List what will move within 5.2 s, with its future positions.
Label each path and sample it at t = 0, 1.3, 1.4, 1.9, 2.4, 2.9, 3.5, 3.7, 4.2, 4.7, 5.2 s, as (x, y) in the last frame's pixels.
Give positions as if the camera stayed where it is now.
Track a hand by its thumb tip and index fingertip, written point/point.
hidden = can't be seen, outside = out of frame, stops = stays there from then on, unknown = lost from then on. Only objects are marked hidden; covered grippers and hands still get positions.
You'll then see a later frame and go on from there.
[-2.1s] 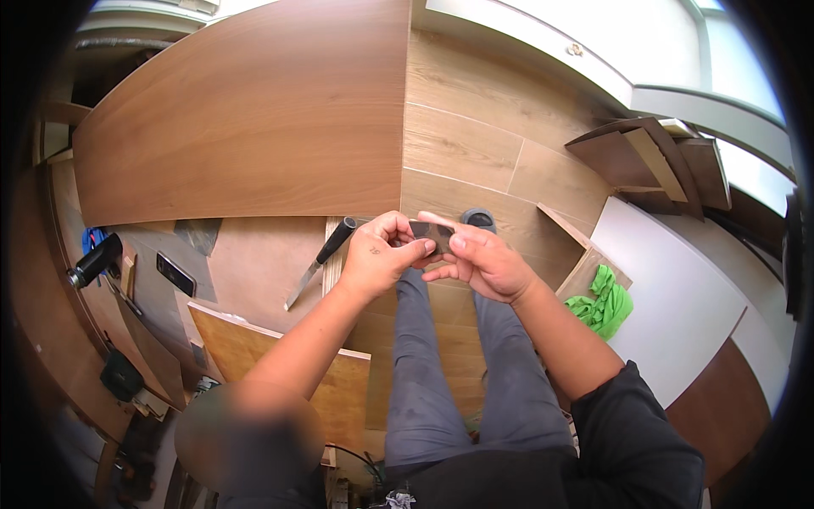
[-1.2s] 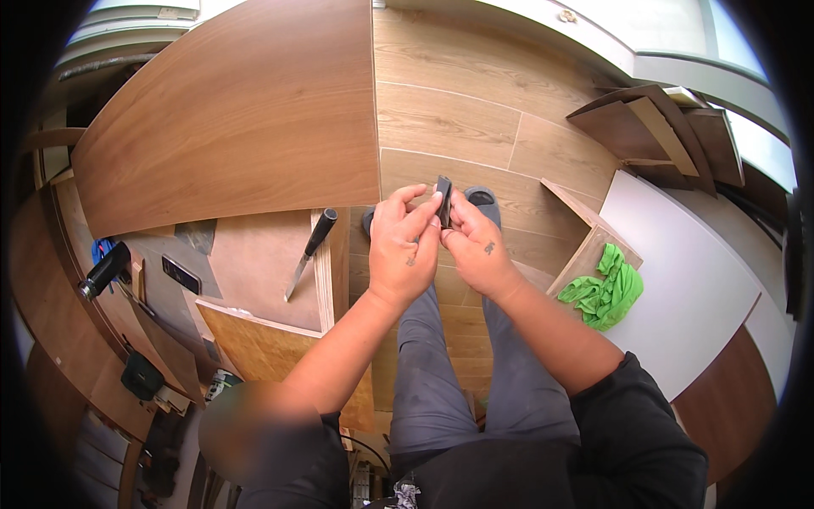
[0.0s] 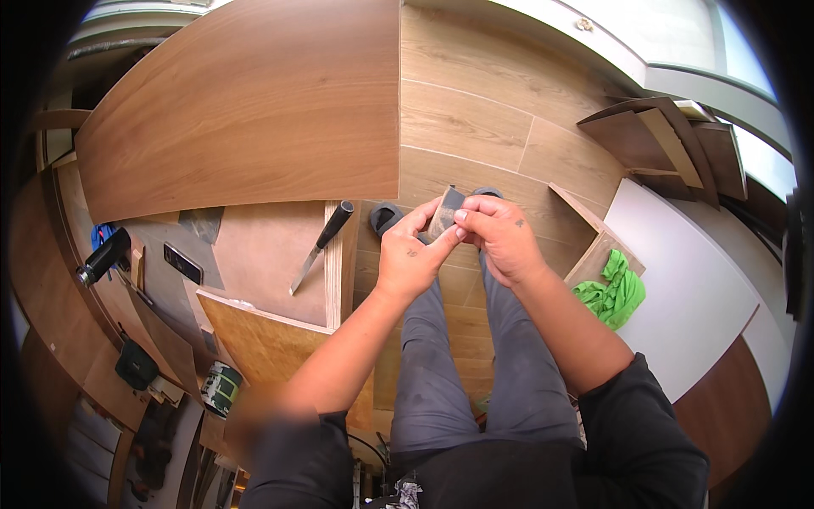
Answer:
folded dark gray sandpaper: (446, 213) (467, 140) (469, 111) (411, 22) (398, 18) outside outside outside outside outside outside
left hand: (459, 226)/(445, 197) (374, 149)/(343, 118) (307, 108)/(274, 85) (277, 98)/(243, 79) unknown
right hand: (461, 214)/(450, 213) (475, 145)/(465, 140) (474, 116)/(464, 111) (414, 37)/(414, 22) (398, 41)/(397, 16) (401, 7)/outside unknown

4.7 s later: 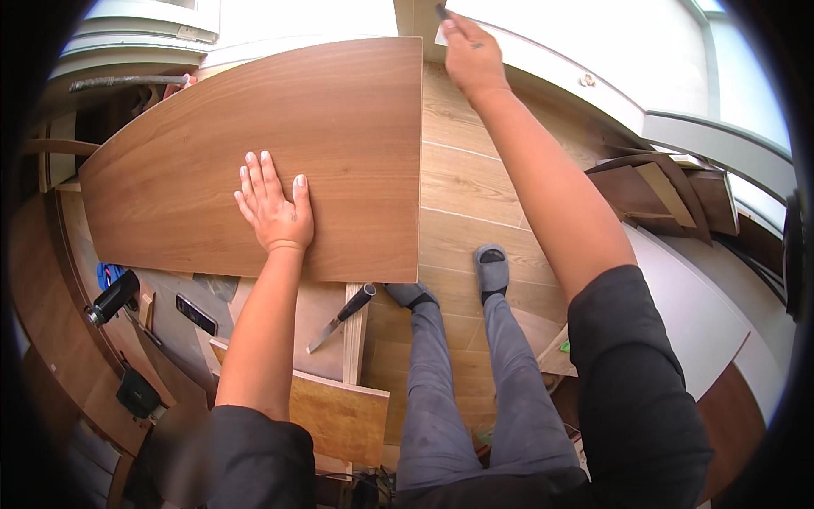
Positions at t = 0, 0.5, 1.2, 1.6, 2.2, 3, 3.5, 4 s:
folded dark gray sandpaper: (443, 14) (418, 64) (410, 167) (411, 130) (412, 203) (417, 247) (414, 254) (411, 245)
right hand: (447, 28)/(442, 21) (430, 93)/(417, 64) (438, 178)/(411, 158) (434, 154)/(412, 130) (437, 213)/(413, 193) (433, 254)/(410, 240) (433, 256)/(405, 246) (431, 246)/(405, 237)

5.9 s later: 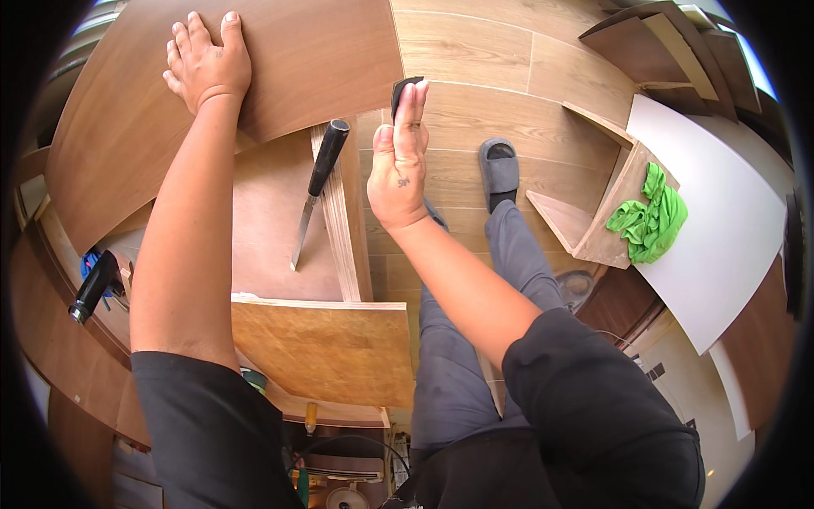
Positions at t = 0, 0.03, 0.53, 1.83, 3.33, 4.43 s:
folded dark gray sandpaper: (403, 97) (403, 98) (407, 126) (446, 88) (399, 108) (376, 26)
right hand: (384, 132)/(415, 86) (382, 131)/(415, 87) (398, 139)/(414, 128) (449, 99)/(448, 85) (390, 144)/(404, 94) (378, 61)/(383, 16)

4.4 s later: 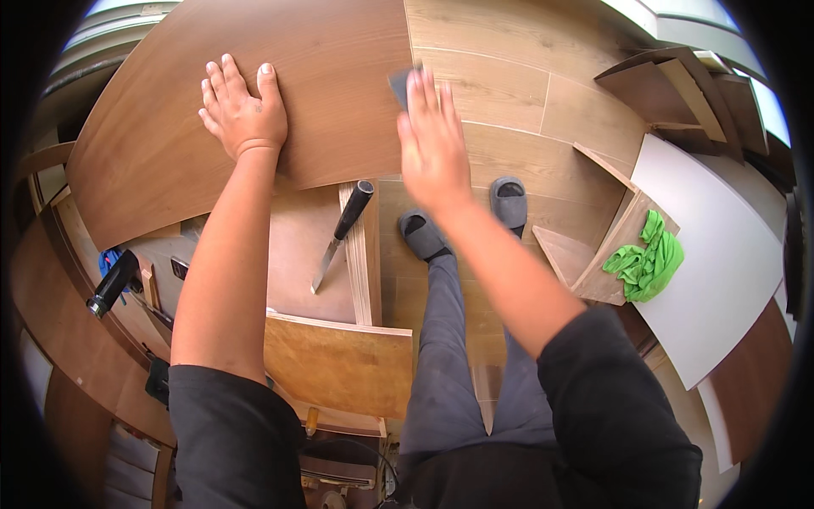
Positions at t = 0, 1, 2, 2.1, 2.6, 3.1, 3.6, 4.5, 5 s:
folded dark gray sandpaper: (404, 87) outside (410, 58) (417, 118) (419, 157) (422, 163) (419, 155) hidden hidden
right hand: (404, 122)/(411, 77) outside (436, 79)/(399, 55) (443, 137)/(408, 115) (446, 171)/(412, 154) (451, 171)/(413, 161) (452, 160)/(410, 153) outside (511, 185)/(501, 176)

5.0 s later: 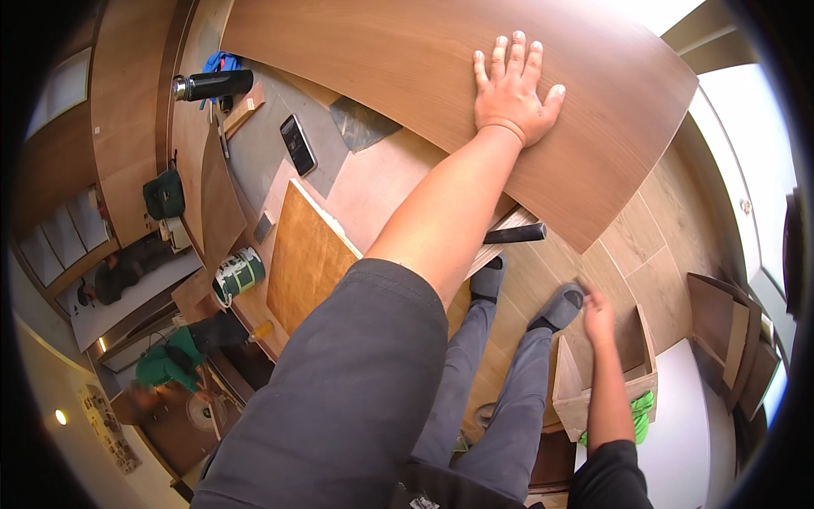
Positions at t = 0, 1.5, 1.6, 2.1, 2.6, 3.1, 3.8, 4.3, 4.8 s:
right hand: (587, 299)/(585, 287) (643, 128)/(669, 112) (663, 102)/(687, 91) (701, 81)/(686, 88) (680, 132)/(668, 154) (592, 228)/(577, 231) (539, 367)/(549, 354) (487, 428)/(490, 416) (541, 386)/(540, 413)

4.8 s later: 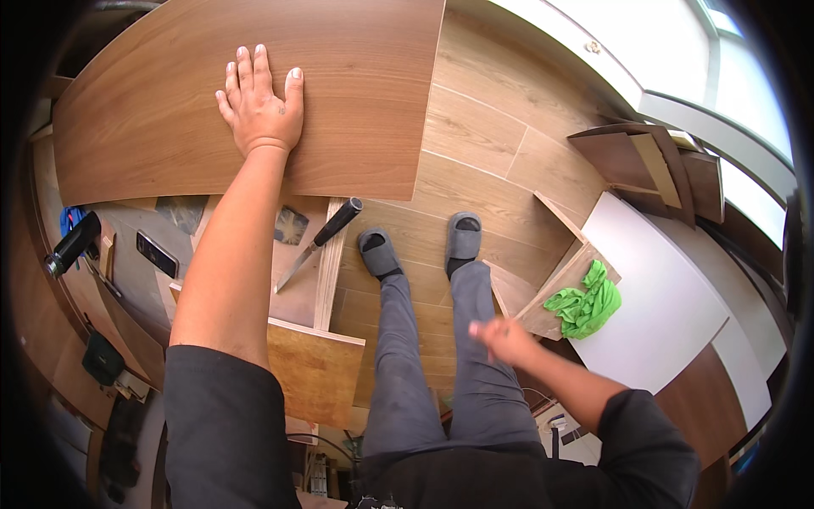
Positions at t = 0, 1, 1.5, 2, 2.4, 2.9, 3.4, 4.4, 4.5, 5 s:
right hand: (472, 327)/(490, 349) (398, 128)/(431, 90) outside/(431, 4) (446, 30)/(412, 46) (423, 119)/(400, 129) (407, 195)/(388, 204) (410, 204)/(405, 196) (428, 173)/(424, 168) (434, 168)/(430, 165) (502, 332)/(503, 317)

